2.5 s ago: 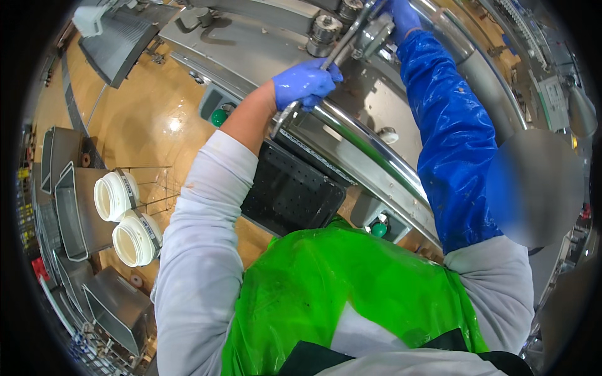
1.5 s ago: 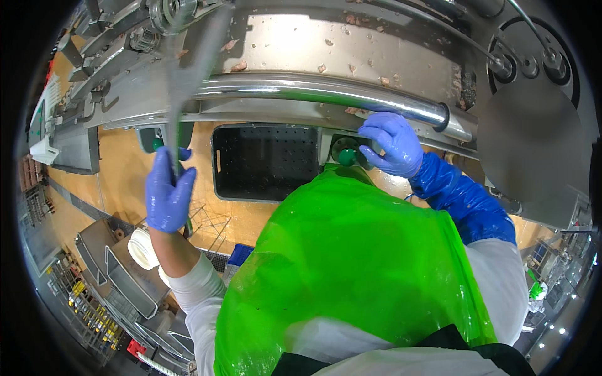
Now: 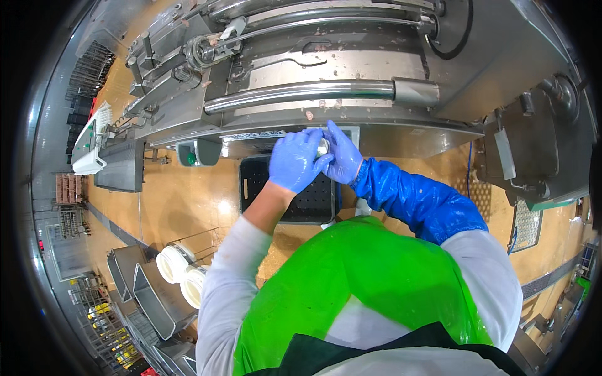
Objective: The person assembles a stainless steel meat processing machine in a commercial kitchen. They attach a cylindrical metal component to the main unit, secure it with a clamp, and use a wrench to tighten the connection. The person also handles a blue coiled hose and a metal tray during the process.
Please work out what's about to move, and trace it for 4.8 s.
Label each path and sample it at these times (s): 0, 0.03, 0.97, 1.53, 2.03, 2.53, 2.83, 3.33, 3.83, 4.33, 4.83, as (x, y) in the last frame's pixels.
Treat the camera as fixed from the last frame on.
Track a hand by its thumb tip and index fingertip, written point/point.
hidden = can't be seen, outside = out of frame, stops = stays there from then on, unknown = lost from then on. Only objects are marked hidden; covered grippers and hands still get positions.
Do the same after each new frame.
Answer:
cylindrical metal fitting with white end: (322, 147) (326, 147) (337, 175) (412, 262) (458, 324) (472, 262) (485, 216) (509, 188) (487, 154) (487, 148) (504, 168)
left hand: (323, 153)/(313, 129) (327, 153)/(318, 129) (339, 158)/(339, 162) (441, 194)/(439, 187) (460, 302)/(459, 303) (468, 232)/(465, 239) (463, 208)/(467, 195) (483, 195)/(498, 169) (448, 194)/(448, 171) (454, 165)/(444, 152) (452, 144)/(443, 143)
right hand: (328, 127)/(305, 132) (330, 127)/(308, 133) (450, 284)/(451, 282) (407, 354)/(409, 353) (302, 360)/(297, 364) (447, 361)/(454, 363) (482, 250)/(486, 237) (491, 189)/(485, 175) (473, 155)/(471, 147) (474, 139)/(472, 137) (487, 168)/(490, 163)

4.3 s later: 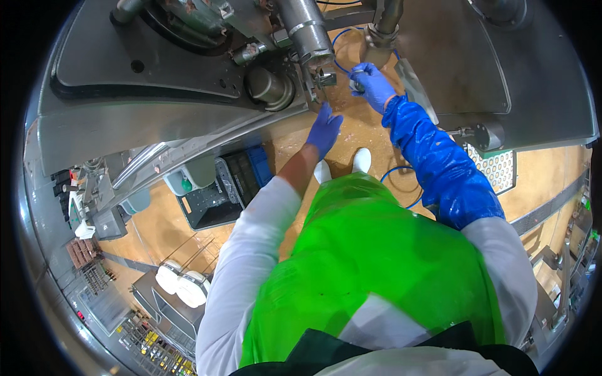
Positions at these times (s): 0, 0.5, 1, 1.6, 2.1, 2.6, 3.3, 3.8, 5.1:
cylindrical metal fitting with white end: (357, 85) (398, 105) (389, 87) (324, 81) (259, 122) stops
small open-ended wrench: (315, 92) (320, 86) (327, 89) (292, 159) (322, 138) (337, 100) (321, 86) hidden (289, 123)
left hand: (338, 116)/(327, 103) (332, 90)/(325, 91) (343, 95)/(334, 86) (297, 174)/(295, 165) (328, 150)/(330, 140) (339, 107)/(331, 84) (327, 156)/(321, 139) (220, 233)/(214, 227) unknown
right hand: (352, 74)/(353, 71) (387, 106)/(396, 96) (379, 90)/(385, 79) (319, 89)/(319, 70) (349, 106)/(353, 87) (334, 83)/(335, 80) (333, 91)/(330, 83) (348, 123)/(344, 116) (290, 115)/(276, 104)

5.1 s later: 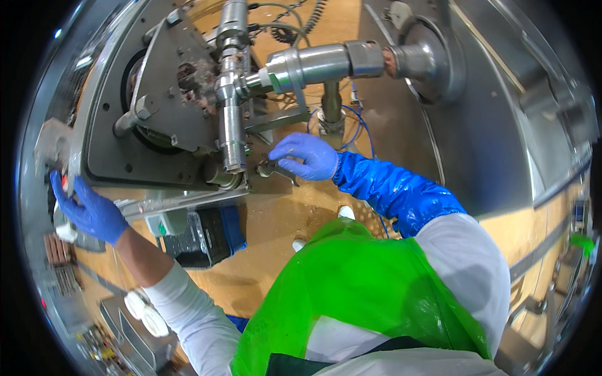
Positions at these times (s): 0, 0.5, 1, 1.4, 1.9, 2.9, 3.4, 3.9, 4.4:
wheeled stainless steel meat processing machine: (179, 113) (179, 113) (179, 113) (179, 113) (186, 132) (204, 115) (211, 118) (207, 123) (200, 133)
left hand: (72, 176)/(58, 174) (58, 150)/(48, 152) (54, 162)/(45, 158) (50, 162)/(41, 165) (49, 158)/(40, 166) (56, 152)/(49, 166) (61, 159)/(56, 178) (81, 159)/(67, 184) (78, 159)/(62, 195)
right hand: (283, 163)/(276, 156) (343, 94)/(347, 86) (318, 85)/(314, 80) (316, 84)/(313, 80) (312, 89)/(308, 85) (308, 119)/(304, 100) (305, 131)/(297, 114) (279, 137)/(271, 122) (278, 138)/(269, 123)

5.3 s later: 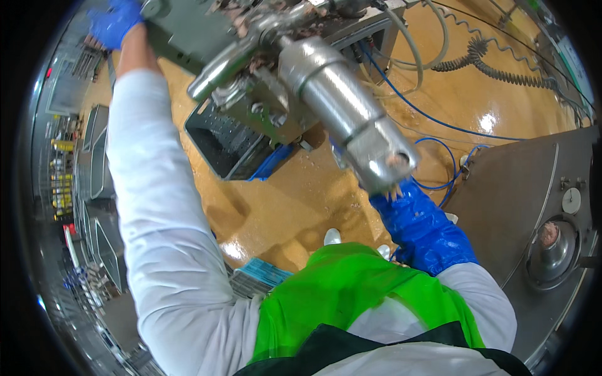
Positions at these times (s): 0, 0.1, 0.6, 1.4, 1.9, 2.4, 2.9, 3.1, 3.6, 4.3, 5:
wheeled stainless steel meat processing machine: (240, 47) (239, 53) (243, 47) (239, 29) (237, 27) (237, 23) (217, 72) stops
lump of pink minced meat: (393, 188) (393, 188) (393, 188) (393, 188) (393, 188) (393, 188) (393, 188) (393, 188) (393, 188) (330, 131) (222, 235)
right hand: (328, 128)/(332, 102) (324, 122)/(327, 98) (325, 109)/(330, 86) (326, 115)/(333, 89) (324, 88)/(313, 82) (316, 109)/(310, 99) (384, 160)/(394, 135) (406, 191)/(415, 168) (304, 175)/(326, 118) (319, 107)/(305, 113) (216, 236)/(196, 225)

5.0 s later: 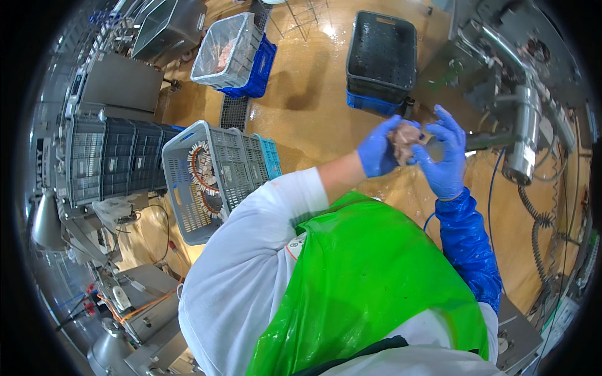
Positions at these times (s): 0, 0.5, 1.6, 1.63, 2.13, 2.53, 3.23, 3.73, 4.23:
lump of pink minced meat: (405, 141) (185, 37) hidden hidden hidden hidden hidden hidden hidden
small scrap of pink minced meat: hidden hidden hidden hidden (458, 171) (353, 81) hidden hidden hidden
left hand: (392, 112)/(412, 126) (177, 44)/(164, 43) (367, 121)/(372, 114) (376, 124)/(381, 119) (465, 154)/(472, 169) (349, 60)/(354, 69) (278, 90)/(274, 81) (430, 85)/(434, 75) (451, 16)/(451, 10)
right hand: (422, 144)/(432, 126) (465, 157)/(468, 151) (489, 151)/(508, 149) (489, 152)/(507, 151) (459, 180)/(460, 170) (456, 158)/(462, 154) (491, 182)/(498, 182) (461, 211)/(464, 211) (452, 239)/(452, 241)

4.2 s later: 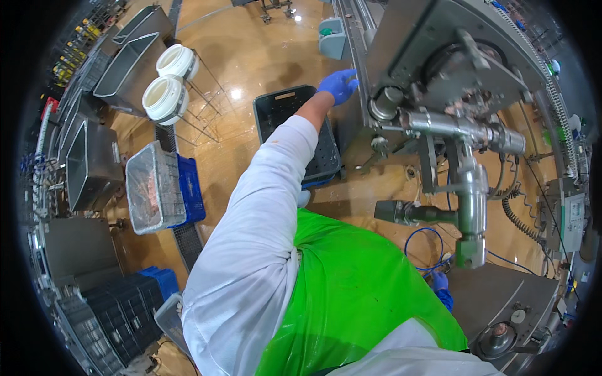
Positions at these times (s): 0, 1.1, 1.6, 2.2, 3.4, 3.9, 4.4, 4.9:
large flat double-ended wrench: hidden (388, 17) (391, 27) (389, 28) hidden outside (292, 43) (416, 256)
left hand: (356, 83)/(353, 71) (393, 29)/(396, 25) (386, 37)/(392, 33) (391, 40)/(393, 36) (362, 19)/(364, 17) outside (277, 23)/(284, 31) (414, 245)/(415, 249)
right hand: (432, 273)/(432, 272) (566, 111)/(564, 107) (505, 30)/(502, 29) (507, 33)/(504, 30) (499, 21)/(498, 25) (501, 19)/(505, 21) (525, 203)/(531, 189) (388, 260)/(401, 248)

